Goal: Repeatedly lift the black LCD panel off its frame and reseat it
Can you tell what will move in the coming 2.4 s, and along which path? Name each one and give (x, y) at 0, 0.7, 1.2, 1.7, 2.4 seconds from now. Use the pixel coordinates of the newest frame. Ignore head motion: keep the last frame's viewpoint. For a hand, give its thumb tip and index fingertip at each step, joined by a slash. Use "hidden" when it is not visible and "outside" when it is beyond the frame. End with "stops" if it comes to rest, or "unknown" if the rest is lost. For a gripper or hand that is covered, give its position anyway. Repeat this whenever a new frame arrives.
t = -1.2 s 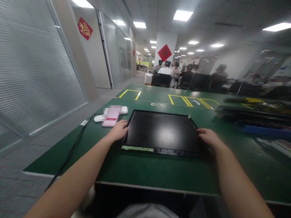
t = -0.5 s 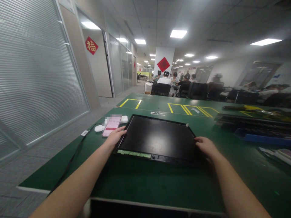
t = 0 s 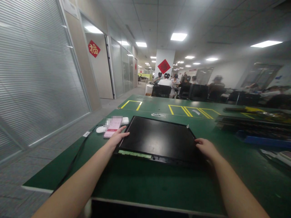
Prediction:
left hand: (131, 133)/(126, 127) (134, 135)/(129, 127) (135, 136)/(133, 128) (135, 134)/(135, 126) (134, 133)/(133, 122)

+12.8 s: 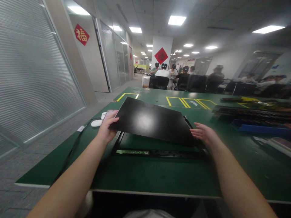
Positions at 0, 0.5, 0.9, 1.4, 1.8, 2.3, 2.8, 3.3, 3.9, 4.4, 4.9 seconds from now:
black LCD panel: (153, 121) (155, 123) (155, 123) (156, 124) (156, 124) (157, 125) stops
left hand: (120, 119)/(122, 111) (123, 121)/(124, 113) (123, 121)/(125, 114) (124, 122)/(124, 116) (124, 122)/(125, 116) (126, 123)/(127, 117) (126, 124)/(127, 117) (127, 124)/(127, 118) stops
right hand: (195, 128)/(193, 124) (196, 127)/(195, 126) (195, 127)/(195, 127) (196, 129)/(195, 129) (196, 129)/(196, 128) (198, 129)/(197, 129) (198, 129)/(197, 130) (197, 130)/(196, 131) stops

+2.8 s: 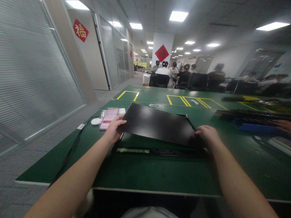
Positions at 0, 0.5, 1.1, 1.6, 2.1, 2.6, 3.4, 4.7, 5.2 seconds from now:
black LCD panel: (159, 124) (159, 124) (159, 124) (159, 124) (159, 124) (159, 124) (159, 125) (159, 129) (159, 130)
left hand: (127, 122)/(127, 115) (127, 123)/(128, 116) (127, 123)/(127, 118) (127, 124)/(127, 118) (128, 124)/(127, 118) (129, 124)/(128, 118) (129, 125)/(130, 117) (129, 128)/(129, 127) (129, 129)/(127, 129)

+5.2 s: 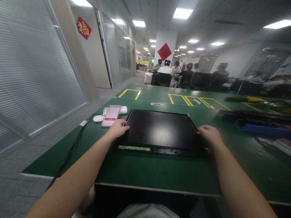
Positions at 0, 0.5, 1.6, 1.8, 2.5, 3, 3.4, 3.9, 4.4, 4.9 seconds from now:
left hand: (130, 127)/(129, 127) (130, 129)/(128, 128) (130, 129)/(130, 127) (131, 129)/(131, 124) (131, 144)/(136, 129) (129, 144)/(138, 129) (129, 143)/(139, 130) (130, 143)/(139, 132) (132, 130)/(133, 124) (126, 129)/(134, 124)
right hand: (199, 130)/(198, 130) (199, 130)/(198, 130) (199, 130)/(197, 130) (199, 131)/(197, 130) (196, 129)/(194, 129) (189, 133)/(184, 130) (189, 133)/(185, 131) (189, 133)/(185, 131) (190, 132)/(186, 131) (197, 131)/(194, 129)

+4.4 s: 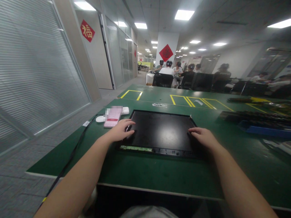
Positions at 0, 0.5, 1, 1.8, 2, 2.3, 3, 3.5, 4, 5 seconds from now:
left hand: (134, 131)/(135, 125) (128, 130)/(136, 125) (127, 129)/(136, 125) (125, 130)/(133, 129) (125, 130)/(132, 130) (125, 130)/(133, 128) (126, 128)/(131, 122) (126, 127)/(132, 122) (126, 128)/(132, 122) (129, 123)/(128, 116)
right hand: (192, 133)/(188, 132) (199, 133)/(197, 131) (199, 134)/(196, 134) (202, 138)/(196, 134) (202, 138)/(197, 134) (202, 138)/(196, 134) (201, 137)/(197, 134) stops

